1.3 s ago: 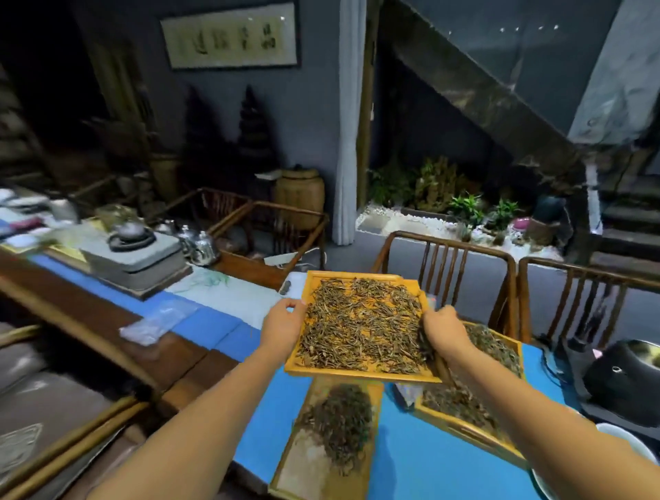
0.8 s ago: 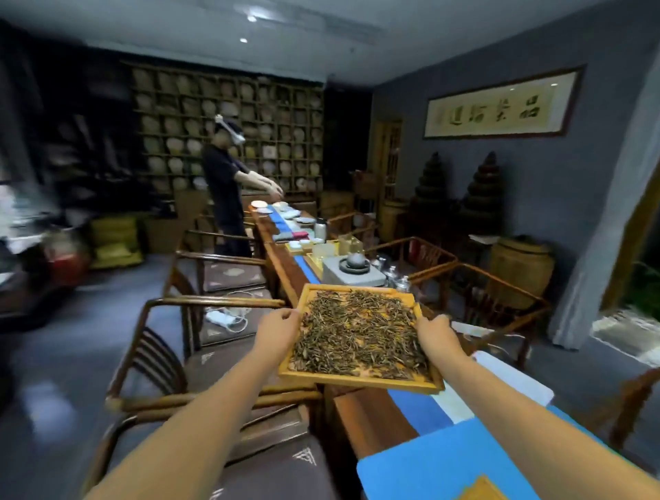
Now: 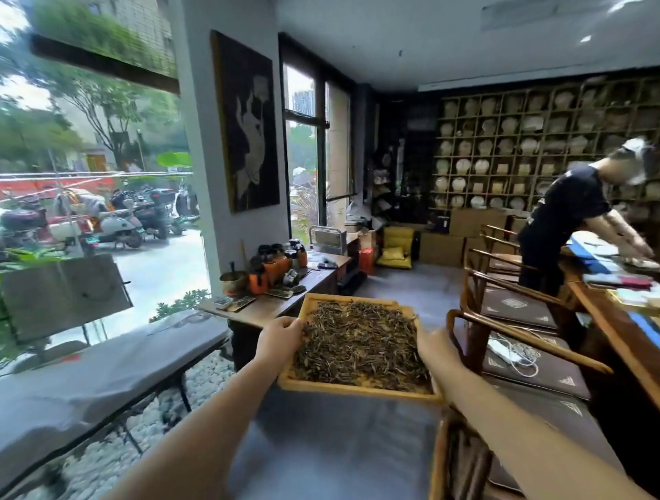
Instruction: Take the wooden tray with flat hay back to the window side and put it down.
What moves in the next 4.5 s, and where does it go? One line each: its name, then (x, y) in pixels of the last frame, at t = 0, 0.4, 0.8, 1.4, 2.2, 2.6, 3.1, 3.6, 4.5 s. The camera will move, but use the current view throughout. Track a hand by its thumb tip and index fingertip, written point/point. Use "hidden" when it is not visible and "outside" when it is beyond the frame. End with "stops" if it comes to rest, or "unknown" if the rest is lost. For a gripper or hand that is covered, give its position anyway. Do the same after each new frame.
square wooden tray of dried leaves: (362, 346) (283, 322) (287, 279) (285, 248) (267, 234) (262, 250) (263, 281) (265, 303) (265, 310)
left hand: (301, 318)/(307, 322) (233, 302)/(238, 309) (249, 267)/(252, 276) (257, 237)/(261, 243) (245, 231)/(250, 236) (242, 249)/(246, 255) (245, 283)/(251, 286) (247, 307)/(248, 312) (247, 314)/(248, 318)
right hand: (420, 325)/(437, 333) (329, 301)/(343, 310) (323, 263)/(332, 270) (310, 237)/(318, 243) (282, 223)/(285, 227) (273, 239)/(274, 242) (271, 270)/(273, 273) (272, 292)/(273, 294) (273, 299)/(275, 302)

